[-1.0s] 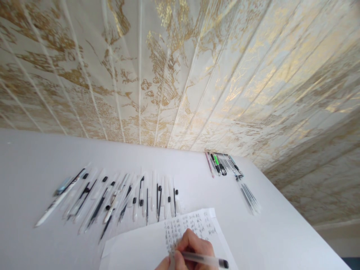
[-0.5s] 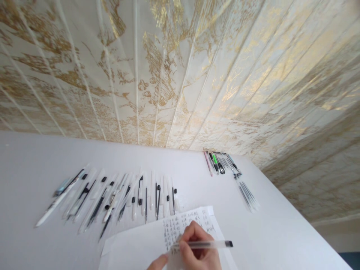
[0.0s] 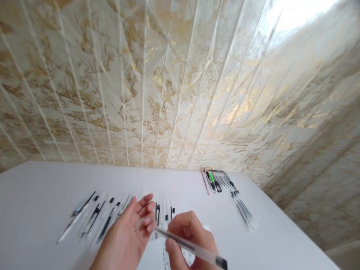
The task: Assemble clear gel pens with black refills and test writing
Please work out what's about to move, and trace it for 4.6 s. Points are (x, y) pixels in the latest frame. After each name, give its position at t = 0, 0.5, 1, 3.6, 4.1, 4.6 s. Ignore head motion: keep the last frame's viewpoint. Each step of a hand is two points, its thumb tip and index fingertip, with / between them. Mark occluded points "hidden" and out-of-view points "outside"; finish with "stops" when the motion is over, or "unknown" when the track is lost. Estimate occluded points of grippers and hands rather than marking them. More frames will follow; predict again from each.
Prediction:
clear gel pen with black end: (190, 247) (172, 232) (163, 231) (204, 180) stops
black ink refill: (172, 213) (172, 213) (172, 213) (172, 213) (175, 210) (177, 207)
black pen end plug: (173, 210) (173, 210) (173, 210) (173, 210) (176, 214) (178, 218)
left hand: (143, 200)/(152, 198) (138, 186)/(157, 186) (151, 191)/(164, 196) unknown
right hand: (166, 237)/(166, 238) (162, 224)/(157, 229) (158, 222)/(151, 230) (180, 209)/(180, 206) unknown

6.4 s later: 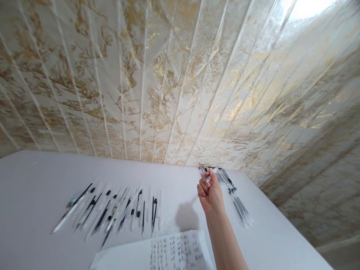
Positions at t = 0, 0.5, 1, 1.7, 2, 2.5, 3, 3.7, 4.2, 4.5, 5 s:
white paper with handwriting: (153, 254) (158, 255) (165, 261) (133, 267) (123, 259) stops
clear pen barrel: (206, 176) (218, 174) (224, 170) (219, 169) (214, 168) (184, 178) (162, 198) (146, 212) (154, 198) (152, 192) (151, 193)
black ink refill: (204, 178) (213, 177) (216, 177) (211, 176) (207, 177) (179, 193) (155, 196) (133, 170) (154, 190) (152, 197) (151, 197)
right hand: (209, 166)/(207, 176) (219, 162)/(214, 171) (221, 161)/(217, 171) (215, 162)/(211, 173) (209, 162)/(206, 173) (175, 179)/(180, 191) (151, 197)/(153, 201) (136, 231)/(135, 227) (144, 204)/(150, 200) (145, 199)/(142, 197) (145, 202)/(142, 199)

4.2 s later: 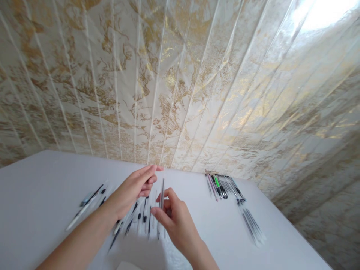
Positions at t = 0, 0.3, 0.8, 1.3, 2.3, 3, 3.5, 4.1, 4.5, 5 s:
clear pen barrel: (161, 204) (160, 198) (159, 199) (155, 199) (153, 203) (153, 202) (160, 198) (160, 197) (161, 204) (161, 197)
black ink refill: (162, 197) (160, 203) (159, 203) (156, 202) (155, 205) (154, 204) (160, 200) (161, 198) (162, 206) (161, 198)
black pen end plug: hidden (147, 171) (150, 168) (149, 177) (143, 182) (146, 180) (155, 173) (156, 172) stops
left hand: (158, 167)/(163, 172) (149, 172)/(155, 163) (151, 163)/(149, 165) (157, 172)/(155, 177) (151, 177)/(148, 183) (157, 174)/(154, 177) (160, 167)/(160, 172) stops
right hand: (152, 209)/(158, 206) (153, 205)/(150, 202) (153, 208)/(150, 204) (150, 213)/(150, 206) (154, 215)/(153, 212) (151, 208)/(150, 224) (154, 202)/(156, 205) (155, 203)/(164, 209) (162, 197)/(155, 217) (155, 202)/(161, 214)

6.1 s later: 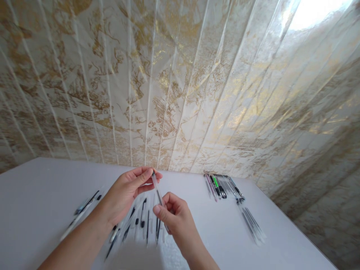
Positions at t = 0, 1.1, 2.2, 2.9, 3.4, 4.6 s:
clear pen barrel: (160, 200) (141, 197) (149, 201) (150, 202) (151, 203) (153, 205)
black ink refill: (161, 202) (141, 199) (149, 202) (150, 204) (151, 205) (153, 207)
black pen end plug: (153, 173) (139, 168) (151, 173) (151, 172) stops
left hand: (155, 168)/(158, 174) (141, 168)/(144, 170) (156, 172)/(156, 174) (155, 169)/(157, 172) (154, 167)/(159, 174) (156, 171)/(157, 174)
right hand: (152, 206)/(165, 212) (181, 184)/(160, 184) (140, 216)/(150, 217) (140, 219)/(151, 218) (148, 206)/(138, 213) (151, 205)/(133, 221)

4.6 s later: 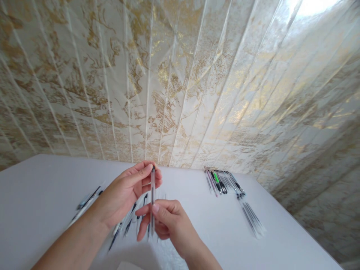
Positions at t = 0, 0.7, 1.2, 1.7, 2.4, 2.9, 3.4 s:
white paper with handwriting: (129, 266) (129, 266) (129, 266) (129, 266) (129, 266) (129, 266) outside
clear pen barrel: (153, 200) (155, 198) (153, 199) (151, 202) (158, 218) (207, 195) (197, 218)
black ink refill: (153, 202) (155, 199) (153, 200) (151, 205) (157, 222) (203, 197) (193, 217)
black pen end plug: (154, 169) (154, 168) (154, 168) (154, 169) (161, 175) (232, 181) (223, 223)
black pen end plug: hidden hidden hidden hidden hidden (215, 208) (194, 234)
left hand: (155, 166)/(157, 170) (157, 165)/(156, 171) (157, 167)/(157, 171) (155, 168)/(157, 170) (162, 169)/(167, 173) unknown
right hand: (152, 200)/(134, 216) (145, 205)/(153, 208) (147, 203)/(147, 211) (152, 201)/(143, 219) (159, 213)/(145, 245) (208, 186)/(196, 195) (184, 205)/(177, 216)

